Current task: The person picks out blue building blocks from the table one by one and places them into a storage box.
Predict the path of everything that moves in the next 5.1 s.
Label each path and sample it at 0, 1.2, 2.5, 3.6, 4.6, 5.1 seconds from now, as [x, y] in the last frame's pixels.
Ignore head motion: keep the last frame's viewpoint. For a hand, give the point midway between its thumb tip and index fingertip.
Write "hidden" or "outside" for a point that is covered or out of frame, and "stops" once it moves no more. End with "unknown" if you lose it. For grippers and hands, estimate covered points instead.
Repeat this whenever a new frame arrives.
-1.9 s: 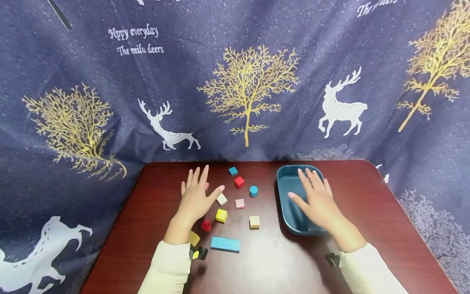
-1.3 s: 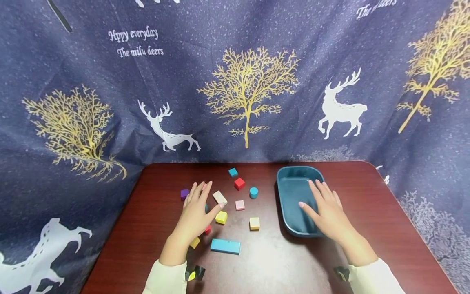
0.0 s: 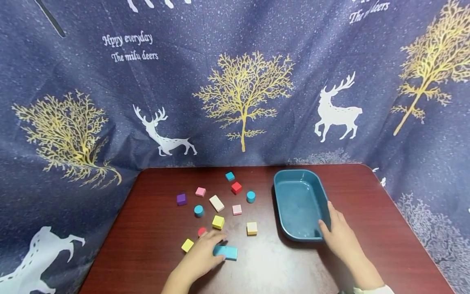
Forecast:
long flat blue block: [224, 252] [224, 252] [227, 246] [235, 232] [255, 217] [266, 211]
left hand: [225, 247] [222, 254] [225, 247] [232, 233] [252, 219] [262, 213]

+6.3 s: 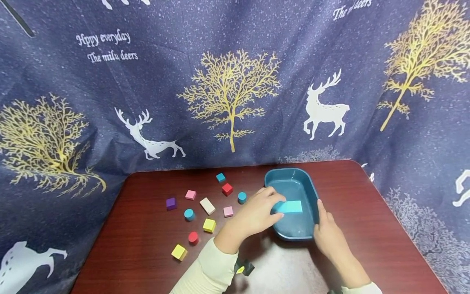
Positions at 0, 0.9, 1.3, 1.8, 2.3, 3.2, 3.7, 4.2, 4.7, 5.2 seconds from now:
long flat blue block: [288, 207] [298, 211] [301, 214] [300, 214] [301, 217] [301, 221] stops
left hand: [284, 209] [295, 213] [298, 215] [298, 217] [298, 220] [298, 224] stops

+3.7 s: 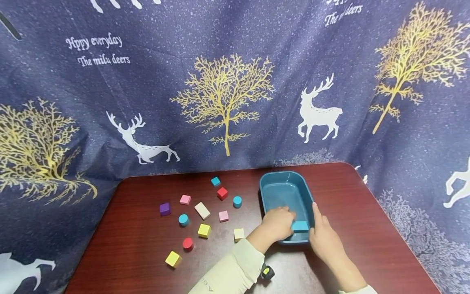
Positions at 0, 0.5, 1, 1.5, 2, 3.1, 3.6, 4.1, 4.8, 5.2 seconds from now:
left hand: [293, 228] [293, 228] [293, 229] [293, 229] [298, 224] [294, 204] unknown

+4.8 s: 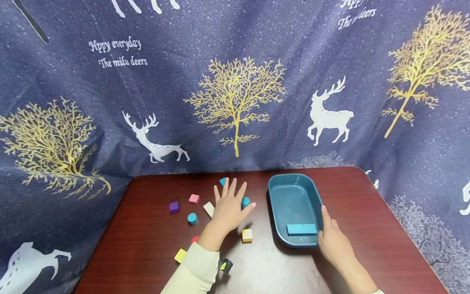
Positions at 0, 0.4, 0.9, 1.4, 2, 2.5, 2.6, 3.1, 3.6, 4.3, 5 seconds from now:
blue cylinder block: [192, 219] [192, 219] hidden hidden hidden [195, 215] [195, 215] [195, 216] [195, 216] [195, 213] [201, 208]
left hand: [250, 193] [237, 196] [221, 200] [209, 206] [200, 211] [195, 217] [194, 218] [194, 218] [194, 219] [193, 215] [201, 209]

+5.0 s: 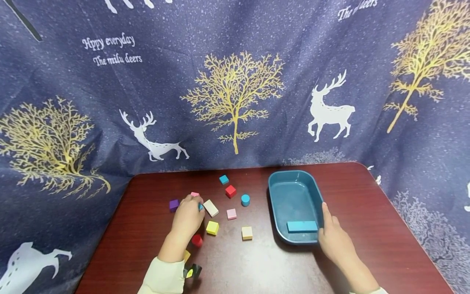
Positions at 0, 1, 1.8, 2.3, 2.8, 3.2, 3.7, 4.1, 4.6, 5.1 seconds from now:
blue cylinder block: [200, 207] [214, 199] [233, 196] [248, 196] [262, 199] [273, 201] [284, 203] [288, 206] [291, 208] hidden
left hand: [201, 208] [215, 198] [235, 195] [250, 195] [264, 198] [275, 200] [286, 203] [289, 206] [292, 208] [293, 211]

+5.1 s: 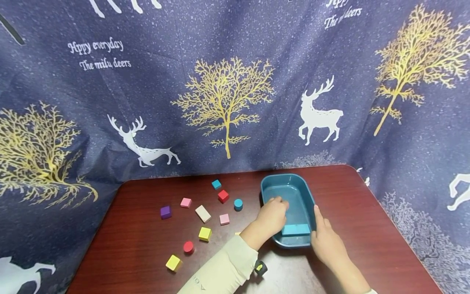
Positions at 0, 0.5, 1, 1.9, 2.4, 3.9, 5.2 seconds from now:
left hand: [285, 214] [285, 215] [285, 215] [285, 215] [286, 216] [282, 194] [249, 198]

